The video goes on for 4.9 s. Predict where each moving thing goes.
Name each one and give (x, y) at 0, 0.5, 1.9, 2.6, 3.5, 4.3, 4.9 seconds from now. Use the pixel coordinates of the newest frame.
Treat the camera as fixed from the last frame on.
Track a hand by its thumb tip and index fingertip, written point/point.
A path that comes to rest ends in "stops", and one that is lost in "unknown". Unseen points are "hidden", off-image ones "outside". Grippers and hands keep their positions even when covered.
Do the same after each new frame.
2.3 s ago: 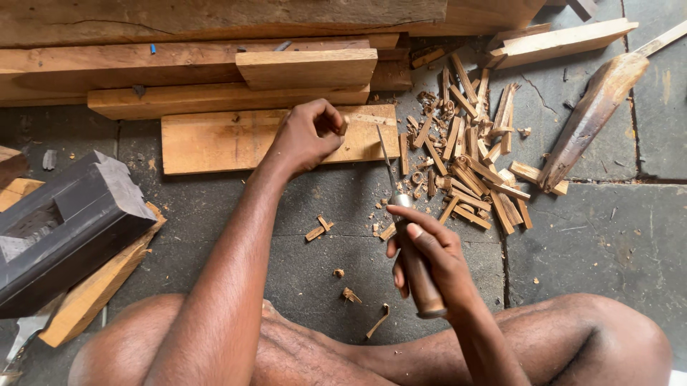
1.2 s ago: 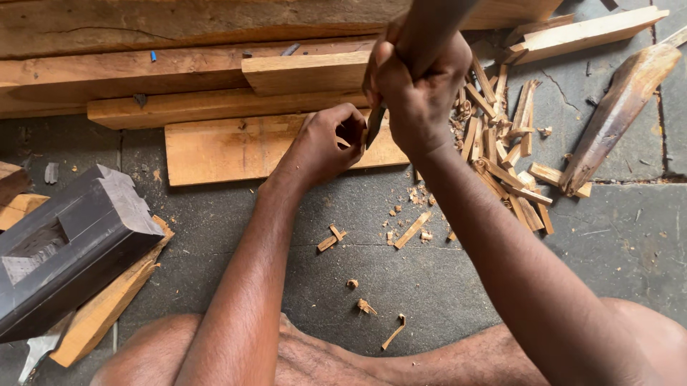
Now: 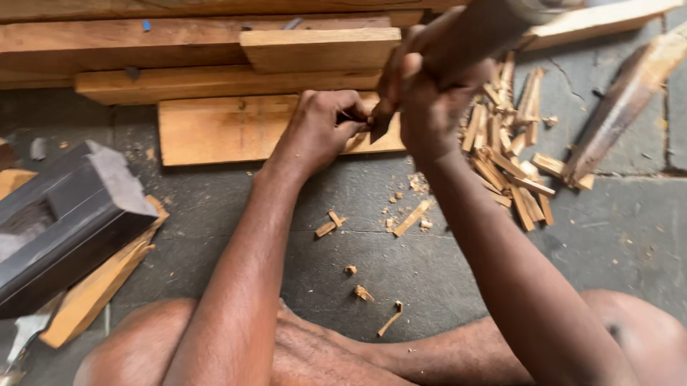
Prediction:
wide chisel with dark wooden handle: (413, 70) (395, 77) (389, 214) (378, 201) (373, 202) (361, 169) (394, 209)
thin wooden peg: (363, 129) hidden (349, 117) (351, 118) (349, 111) (349, 120) (349, 128)
left hand: (364, 125)/(369, 116) (363, 124)/(368, 122) (334, 107)/(335, 108) (351, 110)/(336, 110) (342, 115)/(335, 105) (358, 121)/(292, 105) (313, 131)/(346, 102)
right hand: (412, 52)/(401, 85) (374, 56)/(372, 72) (388, 259)/(403, 212) (370, 238)/(388, 199) (368, 237)/(383, 195) (355, 201)/(369, 156) (391, 243)/(407, 199)

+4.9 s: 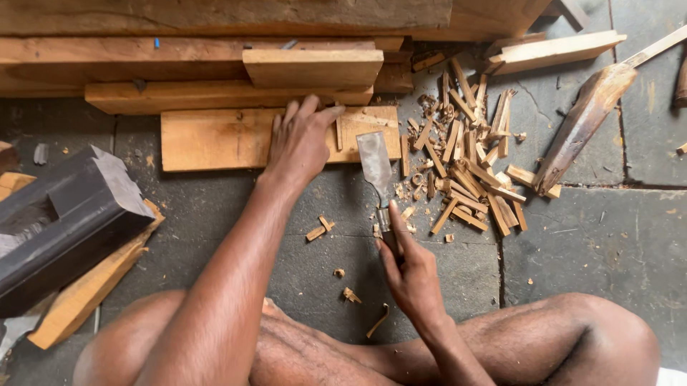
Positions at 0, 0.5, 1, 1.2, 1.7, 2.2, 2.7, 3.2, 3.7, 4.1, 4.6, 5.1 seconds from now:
wide chisel with dark wooden handle: (383, 212) (365, 204) (362, 199) (361, 177) (387, 186) (378, 217) (366, 210) (365, 197) (359, 175) (387, 213) (376, 214) (372, 206)
thin wooden peg: (339, 132) (343, 115) (345, 119) (345, 119) (345, 119) (348, 130) (348, 120) (348, 119) (348, 119) (348, 119) (354, 122) (356, 117)
left hand: (307, 138)/(339, 112) (335, 142)/(339, 115) (360, 142)/(313, 116) (362, 119)/(320, 124) (330, 137)/(326, 136) (348, 118)/(338, 117) (356, 118)/(330, 123) (372, 150)/(303, 113) (356, 121)/(302, 107) (337, 117)/(327, 122) (359, 119)/(329, 121) (381, 165)/(320, 104)
right hand: (380, 245)/(396, 203) (361, 236)/(376, 195) (355, 226)/(373, 184) (354, 206)/(372, 165) (377, 221)/(405, 181) (373, 252)/(392, 208) (360, 241)/(377, 201) (359, 227)/(375, 186) (356, 200)/(376, 162) (382, 244)/(401, 203) (370, 243)/(385, 202) (368, 228)/(382, 191)

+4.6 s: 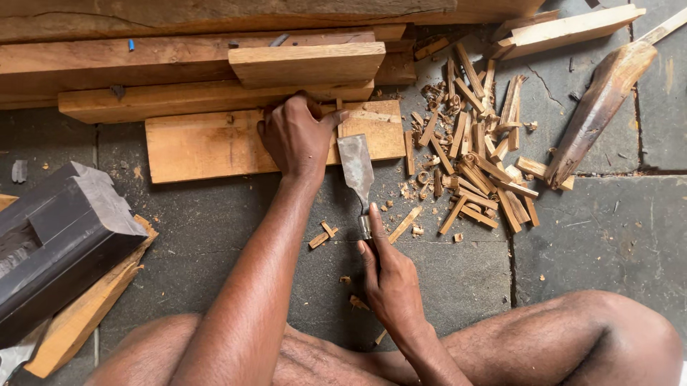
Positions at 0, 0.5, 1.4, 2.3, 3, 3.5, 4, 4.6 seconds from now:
wide chisel with dark wooden handle: (366, 218) (362, 209) (410, 217) (413, 214) (379, 214) (369, 215) (363, 202) (359, 170)
thin wooden peg: (340, 121) (343, 113) hidden (327, 129) (334, 120) (335, 118) (339, 112) (339, 112)
left hand: (346, 115)/(314, 119) (370, 164)/(303, 100) (326, 120)/(347, 108) (327, 122)/(319, 123) (339, 114)/(319, 116) (343, 114)/(310, 115) (361, 147)/(282, 98) (331, 142)/(272, 93)
right hand: (360, 248)/(375, 204) (358, 232)/(372, 193) (407, 248)/(423, 206) (405, 247)/(426, 207) (377, 251)/(389, 204) (373, 247)/(379, 206) (366, 230)/(371, 188) (356, 198)/(369, 160)

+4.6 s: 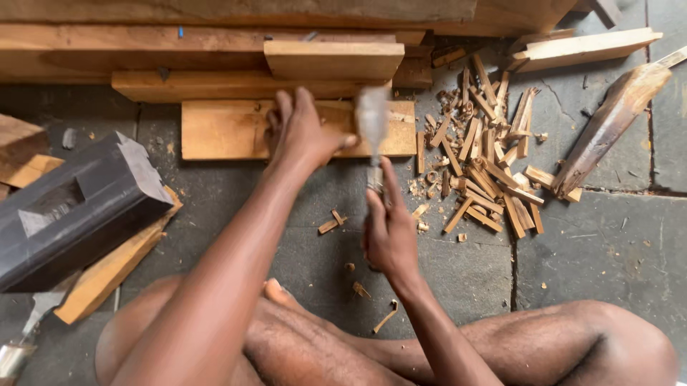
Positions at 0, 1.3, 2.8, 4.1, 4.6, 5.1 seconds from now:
wide chisel with dark wooden handle: (375, 169) (388, 210) (403, 208) (378, 172) (423, 179) (393, 215)
left hand: (350, 141)/(298, 91) (372, 165)/(331, 98) (365, 117)/(355, 118) (380, 115)/(306, 82) (344, 134)/(330, 96) (345, 141)/(362, 129)
right hand: (370, 196)/(386, 161) (387, 235)/(398, 195) (399, 240)/(415, 199) (372, 197)/(386, 161) (406, 206)/(434, 171) (390, 246)/(403, 205)

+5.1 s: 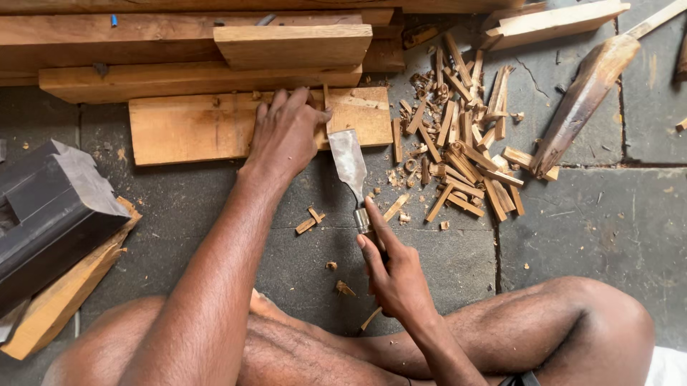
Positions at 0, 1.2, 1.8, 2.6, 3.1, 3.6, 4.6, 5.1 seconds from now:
wide chisel with dark wooden handle: (362, 210) (350, 186) (392, 172) (358, 205) (354, 193) (349, 161) (362, 203) (357, 188)
left hand: (308, 135)/(326, 121) (353, 140)/(286, 76) (331, 119)/(299, 97) (325, 103)/(314, 109) (346, 142)/(290, 85) (345, 111)/(289, 94) (311, 131)/(331, 114) (350, 146)/(327, 95)
right hand: (360, 242)/(371, 200) (345, 207)/(356, 168) (376, 197)/(397, 164) (358, 234)/(370, 193) (352, 217)/(363, 175) (346, 184)/(359, 148) (358, 230)/(371, 188) (353, 213)/(365, 172)

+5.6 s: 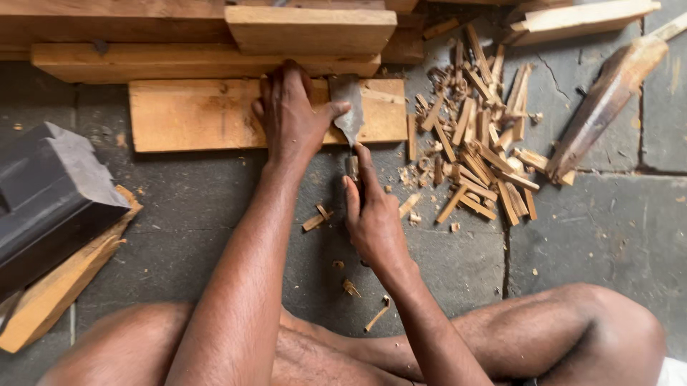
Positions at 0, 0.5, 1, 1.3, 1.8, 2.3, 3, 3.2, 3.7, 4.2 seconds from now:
wide chisel with dark wooden handle: (352, 157) (371, 206) (368, 208) (368, 201) (353, 160) (377, 173) (362, 174) stops
thin wooden peg: (336, 94) (336, 94) (340, 105) (342, 101) (342, 101) (342, 101) (162, 211) (107, 232) (83, 322) hidden
narrow wooden stick: (451, 204) (451, 204) (451, 204) (451, 204) (451, 204) (451, 204) (451, 204) (442, 199) (420, 189) (400, 179)
left hand: (349, 106)/(293, 62) (332, 99)/(328, 98) (342, 104)/(327, 103) (360, 137)/(313, 73) (351, 103)/(290, 86) (338, 125)/(322, 103) (151, 219)/(169, 196) (91, 244)/(98, 221) (96, 323)/(85, 310) (125, 285)/(100, 273)
right hand: (346, 182)/(363, 143) (367, 232)/(383, 190) (365, 234)/(379, 190) (365, 227)/(378, 186) (349, 188)/(362, 149) (373, 205)/(393, 166) (379, 220)/(385, 186) (405, 198)/(419, 167) (415, 183)/(415, 175) (417, 193)/(417, 164)

